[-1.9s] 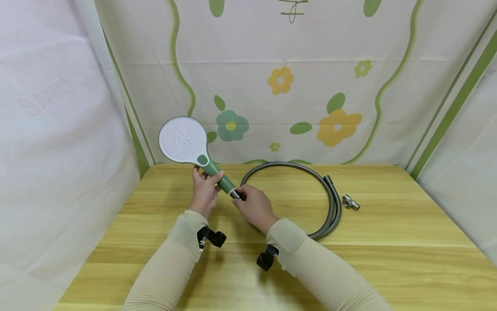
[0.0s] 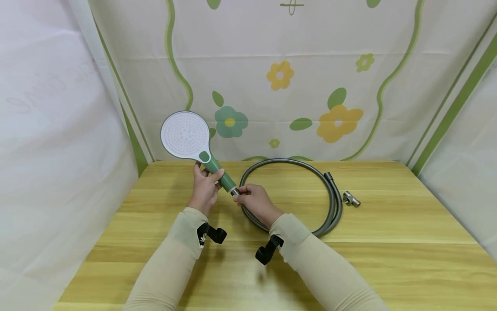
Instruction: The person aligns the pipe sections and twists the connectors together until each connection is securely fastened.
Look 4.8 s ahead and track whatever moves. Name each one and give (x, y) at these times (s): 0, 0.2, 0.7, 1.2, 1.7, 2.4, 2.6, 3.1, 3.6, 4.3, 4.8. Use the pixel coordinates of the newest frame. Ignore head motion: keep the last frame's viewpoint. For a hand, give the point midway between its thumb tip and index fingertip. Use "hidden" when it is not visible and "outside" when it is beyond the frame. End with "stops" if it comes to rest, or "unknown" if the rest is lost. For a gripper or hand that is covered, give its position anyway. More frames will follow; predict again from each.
green and white shower head: (198, 150) (198, 151) (199, 151) (200, 153) (202, 155) (204, 157) (205, 158) (207, 161) (208, 163) (211, 166) (213, 167)
left hand: (210, 163) (211, 163) (211, 163) (211, 165) (212, 167) (214, 171) (215, 172) (216, 175) (217, 177) (219, 180) (220, 181)
right hand: (233, 196) (233, 196) (234, 196) (233, 199) (233, 202) (232, 206) (233, 207) (233, 210) stops

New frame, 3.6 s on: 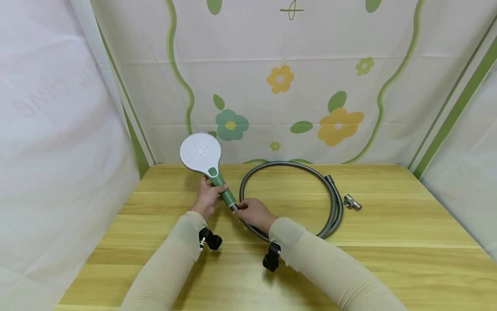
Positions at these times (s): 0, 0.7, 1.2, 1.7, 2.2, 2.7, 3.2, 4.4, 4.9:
green and white shower head: (209, 166) (212, 168) (214, 169) (216, 170) (218, 169) (219, 173) stops
left hand: (218, 180) (220, 183) (220, 184) (221, 185) (223, 184) (223, 187) stops
right hand: (234, 215) (234, 216) (235, 215) (236, 215) (237, 215) (237, 216) (237, 214) (246, 209) (247, 209)

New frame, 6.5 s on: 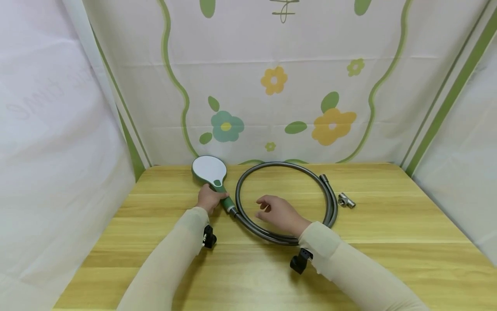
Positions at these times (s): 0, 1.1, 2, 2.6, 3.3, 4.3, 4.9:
left hand: (219, 191) (216, 184) (231, 180) (240, 181) (257, 183) (280, 191) (288, 193)
right hand: (255, 210) (274, 207) (289, 209) (303, 209) (313, 205) (324, 193) (327, 185)

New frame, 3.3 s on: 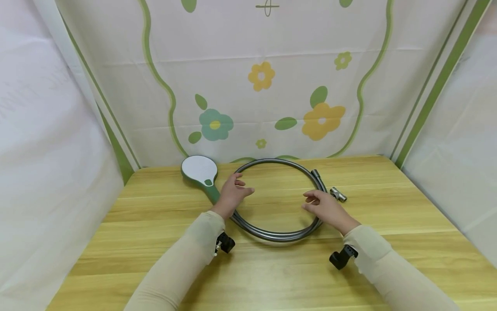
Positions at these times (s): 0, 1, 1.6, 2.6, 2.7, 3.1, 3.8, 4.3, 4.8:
left hand: (248, 182) (271, 188) (279, 190) (286, 195) stops
right hand: (305, 202) (316, 189) (319, 181) (319, 175) stops

